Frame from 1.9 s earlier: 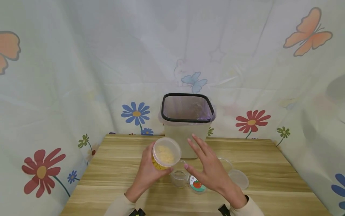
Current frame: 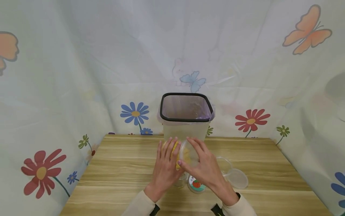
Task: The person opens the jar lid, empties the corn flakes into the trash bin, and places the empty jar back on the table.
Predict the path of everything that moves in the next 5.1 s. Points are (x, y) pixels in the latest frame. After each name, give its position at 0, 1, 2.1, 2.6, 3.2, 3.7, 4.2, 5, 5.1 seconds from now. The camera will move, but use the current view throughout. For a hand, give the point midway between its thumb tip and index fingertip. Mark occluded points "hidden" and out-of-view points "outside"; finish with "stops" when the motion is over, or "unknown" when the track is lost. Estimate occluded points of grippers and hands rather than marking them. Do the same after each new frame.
right hand: (185, 148) (185, 159) (186, 148) (184, 156) (185, 156) (188, 147) (185, 152) (184, 160) (184, 161)

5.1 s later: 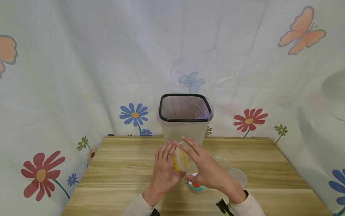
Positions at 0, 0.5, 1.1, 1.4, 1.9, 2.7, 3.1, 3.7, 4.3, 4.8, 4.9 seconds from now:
clear plastic corn flake jar: (176, 158) (175, 157) (173, 159) (171, 160) (169, 161) (166, 161) (162, 158) (148, 158) (134, 159) (124, 159) (123, 159)
translucent round jar lid: (186, 158) (187, 156) (184, 158) (182, 159) (179, 161) (181, 160) (183, 158) (176, 157) (167, 159) (157, 163) (155, 164)
left hand: (184, 156) (184, 156) (182, 155) (181, 157) (178, 160) (173, 158) (167, 156) (152, 156) (139, 156) (129, 156) (128, 157)
right hand: (183, 160) (185, 148) (181, 153) (180, 156) (176, 161) (178, 162) (179, 159) (173, 156) (164, 157) (153, 164) (152, 165)

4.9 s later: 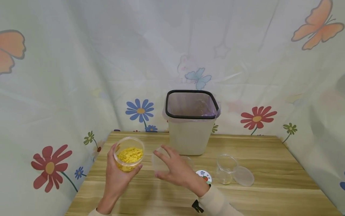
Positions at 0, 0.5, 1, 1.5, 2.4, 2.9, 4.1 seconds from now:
clear plastic corn flake jar: (129, 155) (125, 156) (126, 157) (125, 156) (127, 154) (133, 147) (158, 129)
translucent round jar lid: (161, 161) (156, 168) (157, 175) (159, 177) (160, 180) stops
left hand: (134, 152) (130, 154) (131, 154) (129, 153) (131, 152) (138, 145) (161, 129)
right hand: (158, 161) (152, 168) (153, 174) (155, 178) (151, 170) (160, 160) (193, 130)

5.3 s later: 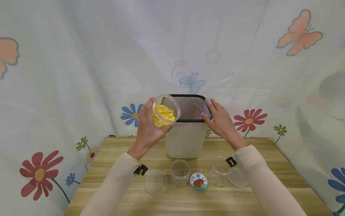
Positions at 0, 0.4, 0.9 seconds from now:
clear plastic corn flake jar: (164, 112) (165, 105) (166, 100)
left hand: (167, 112) (168, 106) (168, 100)

